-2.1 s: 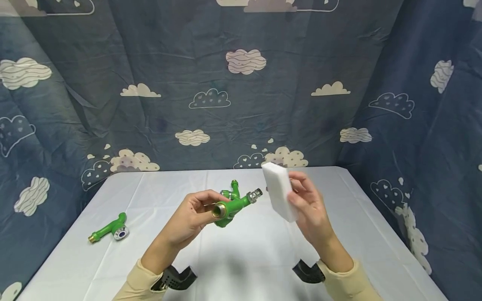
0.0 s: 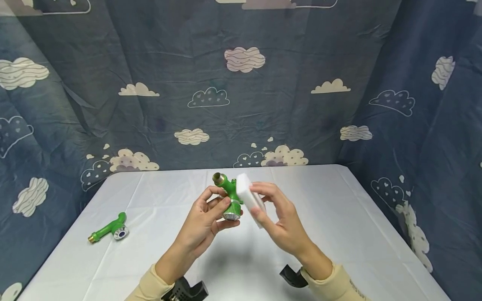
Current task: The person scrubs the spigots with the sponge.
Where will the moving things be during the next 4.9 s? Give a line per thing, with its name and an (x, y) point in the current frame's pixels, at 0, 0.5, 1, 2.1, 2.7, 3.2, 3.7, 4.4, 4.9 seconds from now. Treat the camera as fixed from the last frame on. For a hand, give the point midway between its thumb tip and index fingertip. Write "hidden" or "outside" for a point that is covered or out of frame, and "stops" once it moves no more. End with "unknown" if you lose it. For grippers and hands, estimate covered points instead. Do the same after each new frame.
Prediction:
green spigot with chrome nozzle: (232, 193) (232, 193) (240, 203) (226, 194) (234, 204) (234, 225) (223, 216) (227, 210) (229, 199)
white sponge: (250, 197) (268, 188) (254, 205) (248, 201) (261, 190) (255, 194) (249, 206) (260, 191) (256, 193)
left hand: (236, 196) (236, 199) (243, 206) (231, 194) (231, 195) (240, 207) (240, 209) (233, 198) (224, 193)
right hand: (259, 198) (277, 178) (259, 192) (256, 203) (264, 195) (260, 200) (254, 207) (264, 198) (259, 199)

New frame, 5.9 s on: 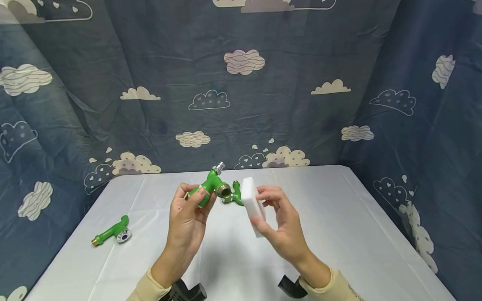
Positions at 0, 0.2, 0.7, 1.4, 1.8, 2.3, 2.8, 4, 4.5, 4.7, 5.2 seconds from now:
green spigot with chrome nozzle: (211, 184) (228, 202) (234, 201) (231, 198) (240, 205) (251, 215) (234, 199) (162, 191) stops
white sponge: (253, 205) (247, 208) (274, 184) (265, 192) (259, 194) (262, 198) (274, 186) (290, 175) stops
left hand: (213, 190) (232, 202) (241, 202) (236, 201) (246, 206) (243, 210) (225, 200) (162, 193) (177, 175) (199, 173) (232, 187)
right hand: (260, 207) (255, 213) (276, 189) (269, 199) (267, 198) (268, 202) (277, 189) (295, 176) (295, 175) (298, 173) (299, 169)

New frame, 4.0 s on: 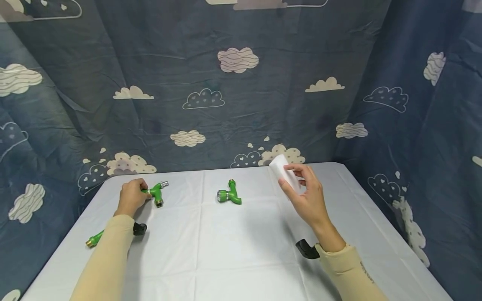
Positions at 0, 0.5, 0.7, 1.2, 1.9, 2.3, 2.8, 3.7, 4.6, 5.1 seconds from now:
green spigot with plain spout: (231, 195) (231, 195) (231, 195) (231, 195) (229, 193) (227, 195) (223, 206) hidden hidden hidden
white sponge: (285, 174) (284, 174) (285, 174) (287, 174) (282, 175) (267, 183) (243, 202) (261, 185) (264, 187) (243, 204)
left hand: (157, 193) (172, 175) (194, 172) (228, 186) (231, 193) (227, 193) (231, 199) (227, 197) (222, 202) (222, 202)
right hand: (290, 174) (289, 174) (292, 171) (293, 168) (287, 171) (268, 186) (243, 208) (260, 190) (263, 189) (246, 208)

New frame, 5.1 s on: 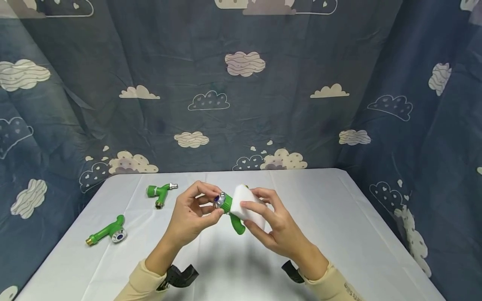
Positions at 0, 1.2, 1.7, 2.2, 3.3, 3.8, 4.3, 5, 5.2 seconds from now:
green spigot with plain spout: (230, 210) (235, 216) (224, 201) (229, 212) (226, 208) (226, 210) (230, 191) (218, 186) (209, 185)
white sponge: (248, 207) (257, 195) (242, 212) (259, 196) (258, 195) (263, 192) (248, 203) (273, 185) (251, 201)
left hand: (226, 204) (228, 205) (221, 199) (221, 204) (222, 199) (219, 196) (226, 196) (228, 195) (227, 192)
right hand: (251, 210) (260, 198) (248, 215) (261, 199) (261, 200) (266, 195) (255, 206) (273, 189) (258, 204)

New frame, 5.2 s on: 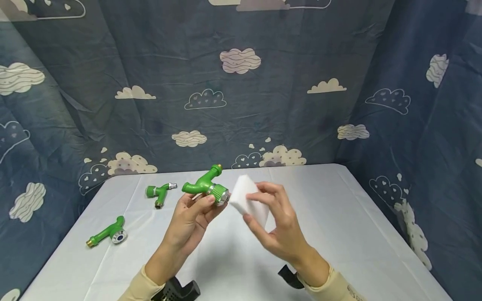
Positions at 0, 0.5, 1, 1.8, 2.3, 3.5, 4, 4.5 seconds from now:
green spigot with plain spout: (206, 184) (221, 198) (220, 197) (231, 204) (243, 227) (222, 216) (213, 208) (220, 211)
white sponge: (249, 199) (260, 189) (252, 196) (250, 196) (269, 185) (248, 203) (261, 192) (240, 210)
left hand: (224, 190) (237, 203) (237, 205) (241, 209) (240, 217) (229, 206) (225, 199) (222, 198)
right hand: (256, 202) (265, 195) (258, 203) (259, 200) (272, 186) (254, 207) (263, 196) (247, 212)

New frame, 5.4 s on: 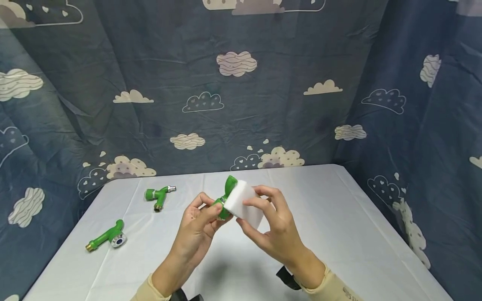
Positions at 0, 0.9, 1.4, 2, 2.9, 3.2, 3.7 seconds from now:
green spigot with plain spout: (226, 195) (217, 191) (225, 203) (226, 209) (218, 206) (217, 222) (226, 218)
white sponge: (243, 204) (239, 210) (256, 194) (251, 201) (260, 193) (241, 212) (257, 193)
right hand: (249, 208) (244, 213) (262, 198) (257, 205) (263, 198) (248, 215) (260, 200)

